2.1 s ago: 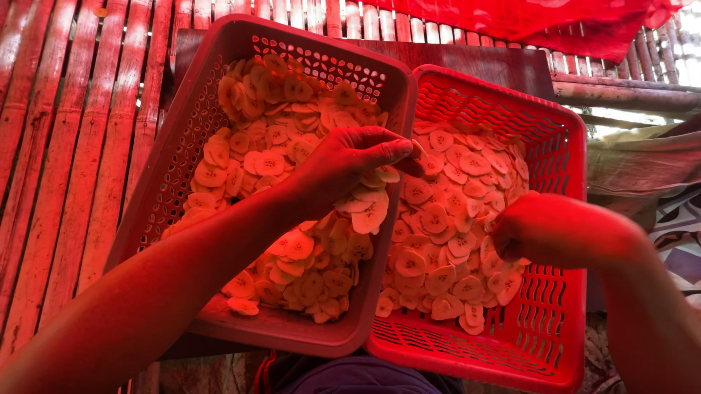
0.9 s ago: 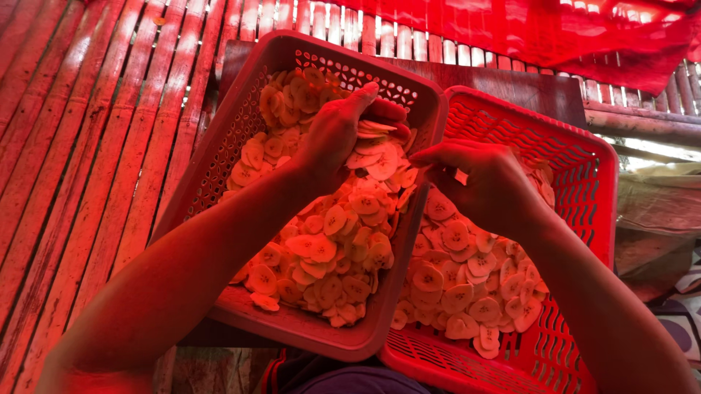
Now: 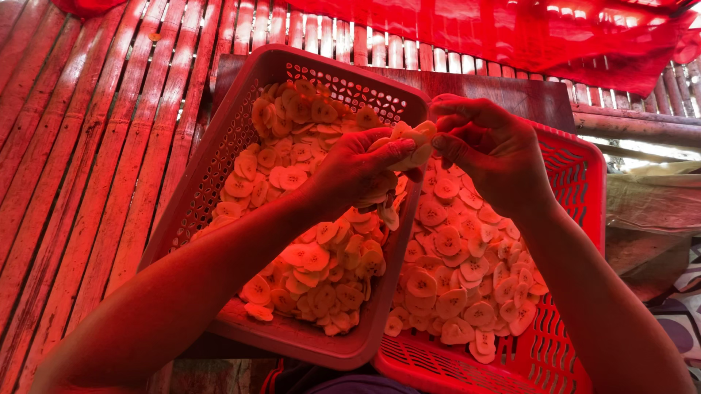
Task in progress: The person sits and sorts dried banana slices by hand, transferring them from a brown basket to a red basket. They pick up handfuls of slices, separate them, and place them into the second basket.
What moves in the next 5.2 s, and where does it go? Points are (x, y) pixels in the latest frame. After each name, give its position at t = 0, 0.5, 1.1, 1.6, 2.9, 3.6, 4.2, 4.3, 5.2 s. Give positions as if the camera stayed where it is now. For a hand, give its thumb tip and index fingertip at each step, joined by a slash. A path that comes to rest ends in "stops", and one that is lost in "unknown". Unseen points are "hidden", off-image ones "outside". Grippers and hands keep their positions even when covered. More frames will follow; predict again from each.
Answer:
handful of banana slices: (401, 155) (385, 152) (389, 163) (388, 160) (395, 177) (392, 174) (391, 190) (389, 187) (389, 174)
banana slice: hidden hidden (412, 137) (430, 137) hidden hidden hidden hidden hidden
left hand: (404, 142)/(419, 152) (381, 121)/(405, 140) (389, 124)/(403, 158) (389, 130)/(407, 152) (399, 143)/(412, 171) (403, 137)/(418, 168) (406, 181)/(424, 187) (406, 176)/(422, 181) (412, 169)/(418, 171)
right hand: (441, 141)/(439, 117) (417, 157)/(426, 149) (404, 169)/(411, 134) (447, 133)/(440, 121) (446, 165)/(443, 150) (453, 189)/(483, 195) (447, 174)/(449, 160) (459, 167)/(461, 152) (460, 174)/(454, 150)

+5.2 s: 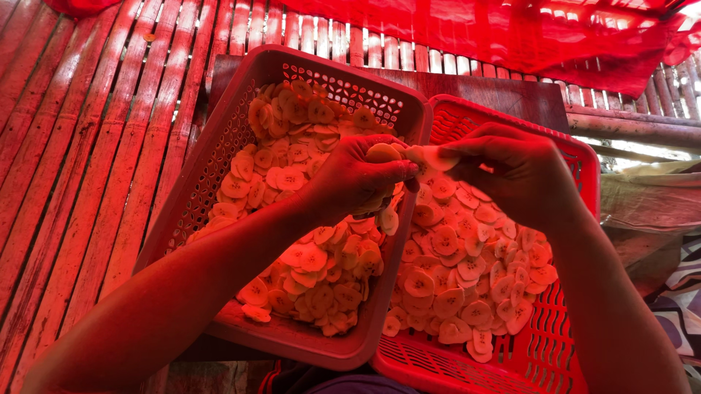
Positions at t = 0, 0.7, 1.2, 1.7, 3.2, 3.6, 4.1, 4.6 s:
banana slice: hidden (426, 165) (511, 155) hidden hidden hidden hidden hidden
left hand: (408, 168)/(415, 169) (413, 174)/(410, 189) (414, 164)/(411, 184) (404, 145)/(408, 172) (361, 114)/(402, 147) (367, 117)/(404, 158) (374, 119)/(403, 158) (383, 151)/(398, 144)
right hand: (456, 173)/(450, 148) (505, 166)/(493, 155) (530, 158)/(520, 146) (478, 170)/(473, 155) (403, 207)/(394, 171) (401, 218)/(381, 197) (385, 216)/(387, 187) (407, 208)/(407, 182)

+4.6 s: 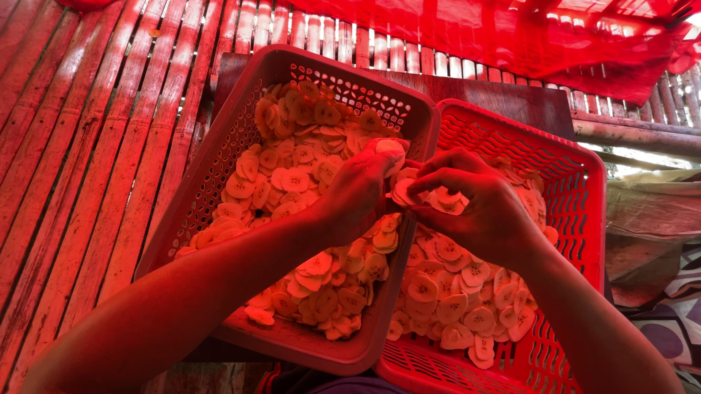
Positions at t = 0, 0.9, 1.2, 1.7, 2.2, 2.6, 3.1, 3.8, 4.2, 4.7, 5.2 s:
handful of banana slices: (396, 170) (403, 167) (400, 167) (398, 161) (395, 160) (400, 163) (399, 168) (396, 161) (392, 156) (384, 146) (396, 155)
banana slice: hidden (462, 155) (457, 176) hidden hidden hidden hidden hidden hidden hidden hidden
banana slice: hidden hidden hidden (419, 181) (467, 150) hidden hidden hidden hidden hidden hidden
banana slice: hidden hidden hidden hidden (409, 186) (411, 190) (413, 204) (411, 189) (415, 178) hidden hidden
left hand: (392, 155)/(406, 148) (404, 188)/(406, 142) (408, 175)/(404, 138) (410, 183)/(408, 141) (397, 188)/(403, 136) (405, 189)/(406, 143) (406, 183)/(421, 156) (378, 114)/(400, 132) (385, 125)/(402, 128) (403, 170)/(398, 126) (396, 137)/(407, 137)
right hand: (415, 214)/(415, 187) (484, 157)/(481, 144) (471, 170)/(478, 169) (429, 199)/(420, 177) (490, 158)/(489, 147) (506, 153)/(497, 135) (439, 183)/(428, 165) (464, 197)/(457, 173) (428, 191)/(423, 179) (476, 159)/(471, 153) (544, 179)/(545, 174)

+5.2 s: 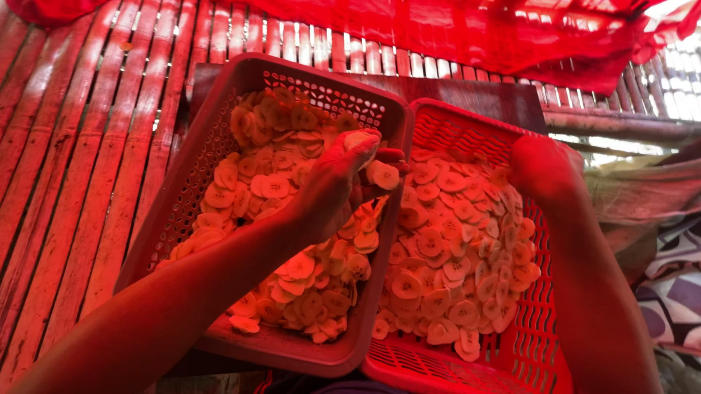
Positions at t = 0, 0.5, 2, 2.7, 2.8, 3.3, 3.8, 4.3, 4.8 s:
handful of banana slices: (370, 156) (375, 162) (360, 154) (368, 159) (369, 161) (369, 165) (389, 167) stops
banana slice: hidden hidden (410, 159) (516, 187) hidden hidden hidden hidden hidden
banana slice: hidden hidden hidden (405, 177) (405, 177) (422, 174) hidden hidden hidden
left hand: (369, 139)/(381, 138) (357, 133)/(378, 131) (391, 170)/(381, 143) (393, 175)/(392, 161) (391, 177)/(390, 165) (395, 180)/(396, 170) (355, 130)/(407, 157) (371, 150)/(402, 162) (360, 136)/(400, 159)
right hand: (518, 172)/(520, 167) (404, 194)/(413, 164) (421, 162)/(421, 158) (528, 171)/(520, 162) (529, 166)/(524, 155) (441, 172)/(431, 162) (410, 188)/(418, 158) (427, 164)/(421, 154) (465, 153)/(467, 140)

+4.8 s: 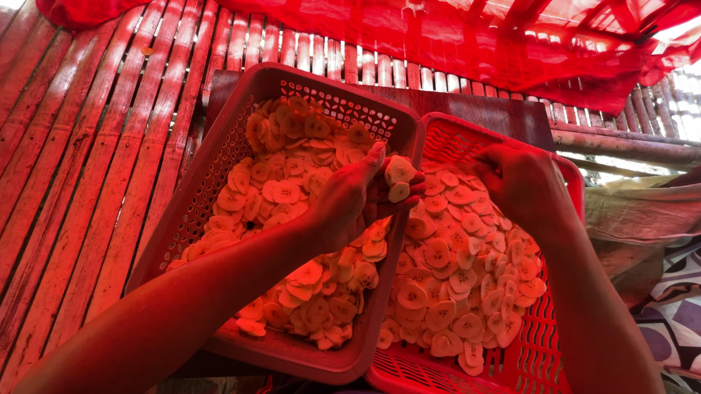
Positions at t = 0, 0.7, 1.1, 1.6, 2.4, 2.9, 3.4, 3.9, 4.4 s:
handful of banana slices: (400, 175) (397, 167) (407, 176) (412, 183) (406, 183) (405, 181) (410, 185) (414, 188) (415, 193)
banana slice: (399, 193) (487, 188) hidden hidden hidden hidden hidden hidden hidden
banana slice: hidden hidden hidden hidden hidden hidden hidden (419, 183) (543, 185)
left hand: (374, 145)/(411, 169) (382, 155)/(410, 163) (384, 153)/(417, 172) (403, 189)/(431, 181) (411, 194)/(428, 192) (402, 182)/(414, 182) (404, 186)/(418, 184) (410, 185)/(428, 186) (406, 187)/(428, 188)
right hand: (475, 166)/(477, 153) (495, 190)/(489, 178) (452, 187)/(455, 168) (424, 202)/(423, 174) (415, 203)/(418, 180) (488, 190)/(478, 175) (524, 234)/(522, 235) (427, 203)/(417, 176) (547, 183)/(546, 174)

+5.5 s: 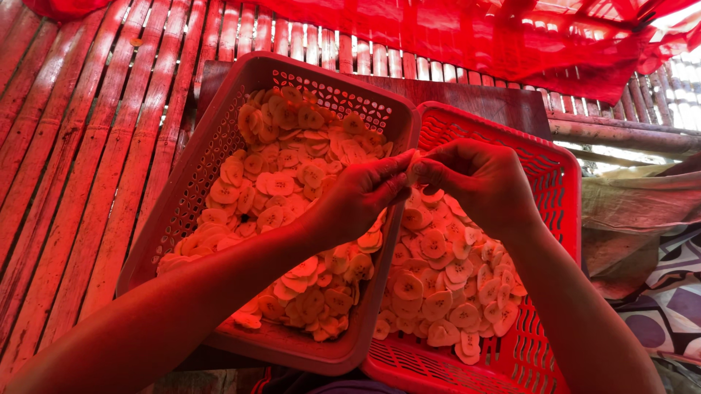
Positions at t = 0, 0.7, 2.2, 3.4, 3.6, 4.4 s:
handful of banana slices: (413, 167) (396, 149) (408, 154) (400, 159) (406, 166) (399, 162)
banana slice: (416, 169) (448, 166) hidden hidden hidden hidden
left hand: (405, 180)/(418, 153) (383, 150)/(401, 142) (398, 170)/(412, 143) (388, 153)/(404, 157) (392, 160)/(410, 159) (387, 166)/(390, 133)
right hand: (426, 171)/(423, 164) (471, 165)/(467, 159) (422, 168)/(413, 157) (433, 165)/(450, 164) (451, 146)/(442, 134) (439, 150)/(433, 138)

